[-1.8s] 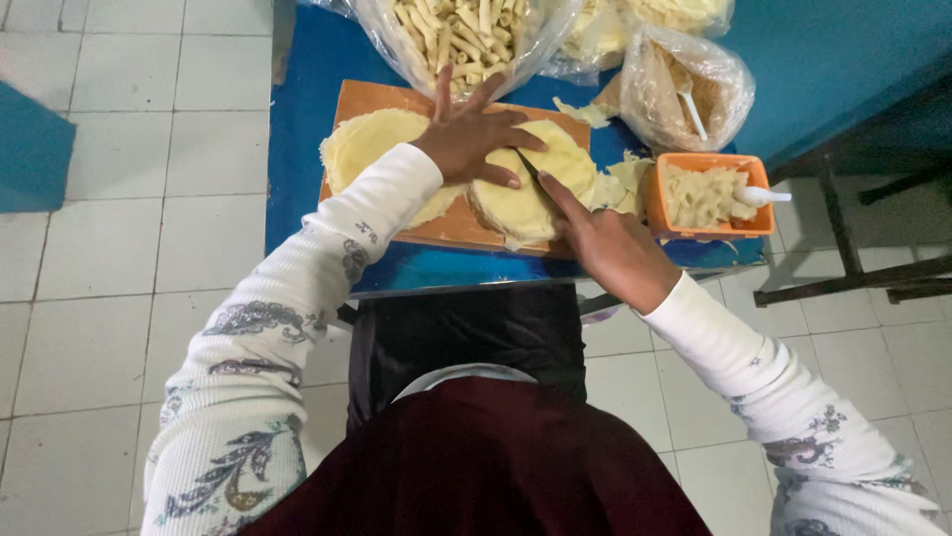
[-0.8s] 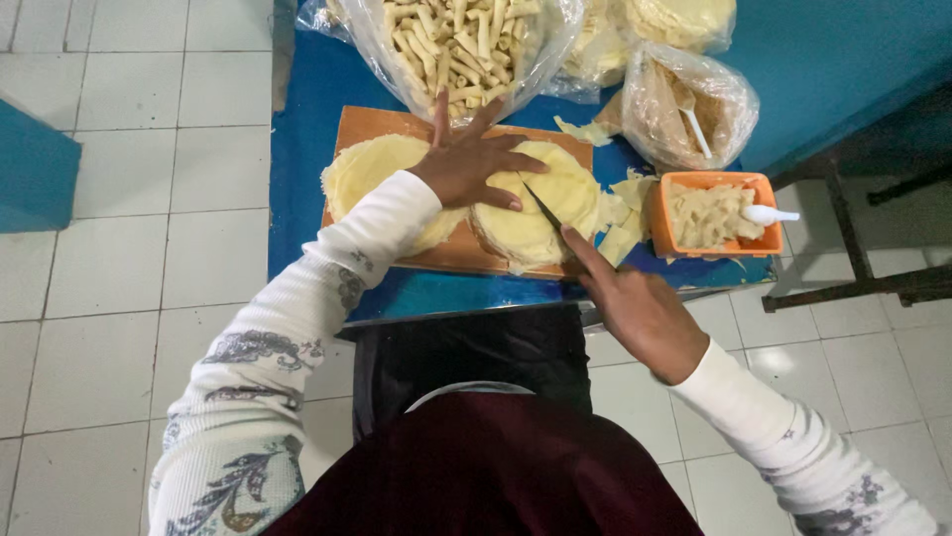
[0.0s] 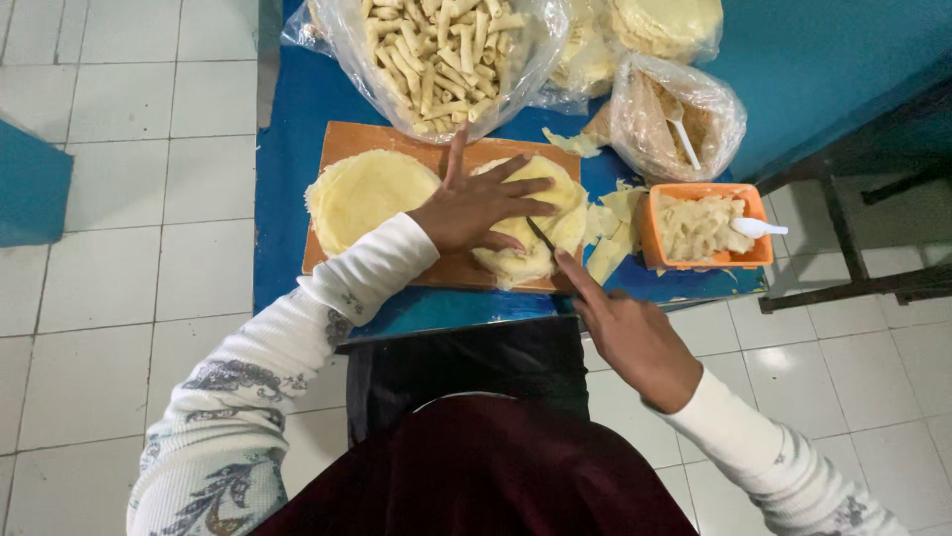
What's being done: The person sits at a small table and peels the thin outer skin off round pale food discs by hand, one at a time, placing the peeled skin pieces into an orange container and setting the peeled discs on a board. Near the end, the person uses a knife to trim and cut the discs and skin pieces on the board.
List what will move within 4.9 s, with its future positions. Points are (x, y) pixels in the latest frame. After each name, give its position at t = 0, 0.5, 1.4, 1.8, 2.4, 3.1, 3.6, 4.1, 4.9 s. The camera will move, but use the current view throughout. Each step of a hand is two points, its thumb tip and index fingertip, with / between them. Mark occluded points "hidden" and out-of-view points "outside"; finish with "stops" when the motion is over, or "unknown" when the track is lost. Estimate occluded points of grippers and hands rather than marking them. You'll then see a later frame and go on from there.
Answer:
knife with dark handle: (562, 261) (568, 268) (606, 190) (493, 110) (493, 118) (500, 111) (532, 129) (552, 230) (494, 108)
half stack of pale yellow wrappers: (513, 238) (513, 238) (513, 238) (505, 231) (502, 233) (503, 234) (499, 228) (505, 231) (493, 263)
left hand: (516, 256)/(553, 211) (520, 253)/(551, 208) (517, 182)/(480, 130) (528, 188)/(516, 145) (508, 204)/(517, 174) (496, 202)/(505, 167) (494, 190)/(476, 136) (495, 192)/(483, 130) (481, 236)/(478, 180)
right hand: (578, 310)/(567, 250) (588, 322)/(578, 262) (625, 258)/(648, 231) (504, 186)/(475, 140) (531, 179)/(527, 123) (529, 175)/(521, 120) (561, 196)/(572, 151) (578, 277)/(586, 253) (514, 165)/(505, 127)

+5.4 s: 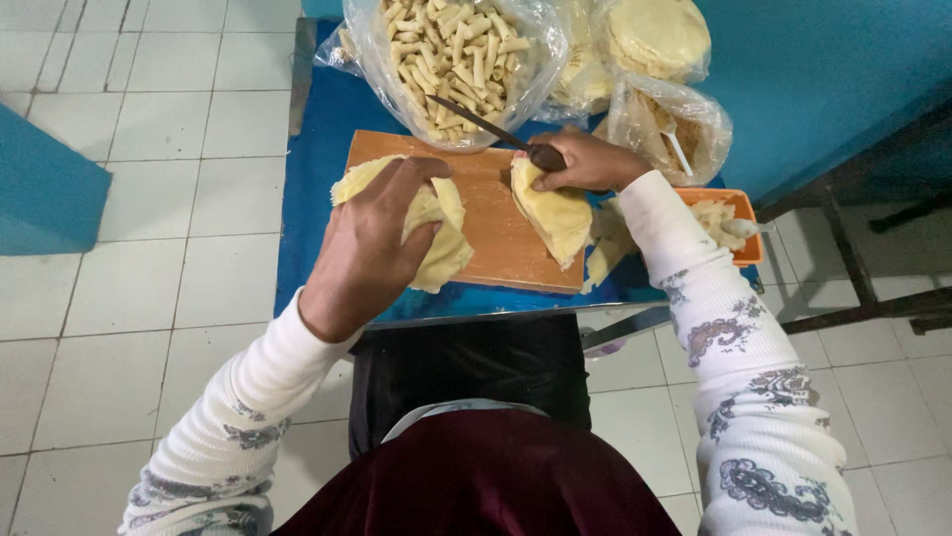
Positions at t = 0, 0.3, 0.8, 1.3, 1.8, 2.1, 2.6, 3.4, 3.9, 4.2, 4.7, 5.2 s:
knife with dark handle: (500, 132) (564, 114) (700, 166) (666, 109) (596, 128) (597, 133) (593, 134) (616, 135) (564, 234) (557, 237) stops
half stack of pale yellow wrappers: (425, 232) (445, 219) (538, 206) (516, 229) stops
half stack of pale yellow wrappers: (555, 211) (578, 206) (677, 260) (589, 200) (535, 187) (536, 193) (538, 198) stops
left hand: (433, 228)/(441, 171) (461, 188)/(467, 146) (507, 201)/(485, 177) (489, 193)/(480, 157) (494, 183)/(484, 165) (483, 172)/(493, 171) (513, 189)/(488, 180) (535, 183)/(553, 154) (520, 181)/(530, 129) (515, 186)/(504, 114) (510, 190)/(506, 109) (516, 217)/(556, 190)
right hand: (525, 194)/(515, 151) (577, 181)/(576, 140) (687, 239)/(698, 185) (613, 172)/(624, 124) (559, 150)/(582, 156) (560, 161)/(580, 159) (559, 173)/(583, 165) (601, 157)/(602, 157) (576, 287)/(586, 258) (572, 285)/(583, 262) (571, 284)/(585, 274) (561, 285)/(573, 272)

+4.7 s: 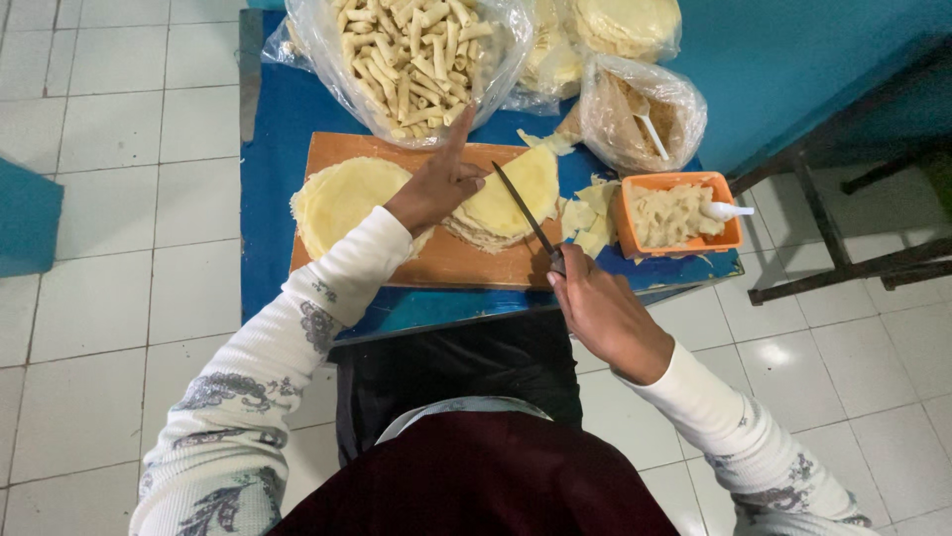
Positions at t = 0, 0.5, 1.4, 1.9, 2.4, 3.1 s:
knife with dark handle: (535, 228) (532, 234) (535, 226) (551, 246) (535, 236) (544, 251)
left hand: (484, 181)/(474, 97) (492, 209)/(531, 178) (491, 223)/(536, 189) (499, 219)/(538, 177) (498, 218)/(537, 180) (518, 230)/(546, 192)
right hand: (552, 275)/(566, 263) (542, 277)/(554, 263) (544, 252)/(566, 250) (559, 273)/(581, 276) (534, 251)/(549, 234) (543, 269)/(564, 267)

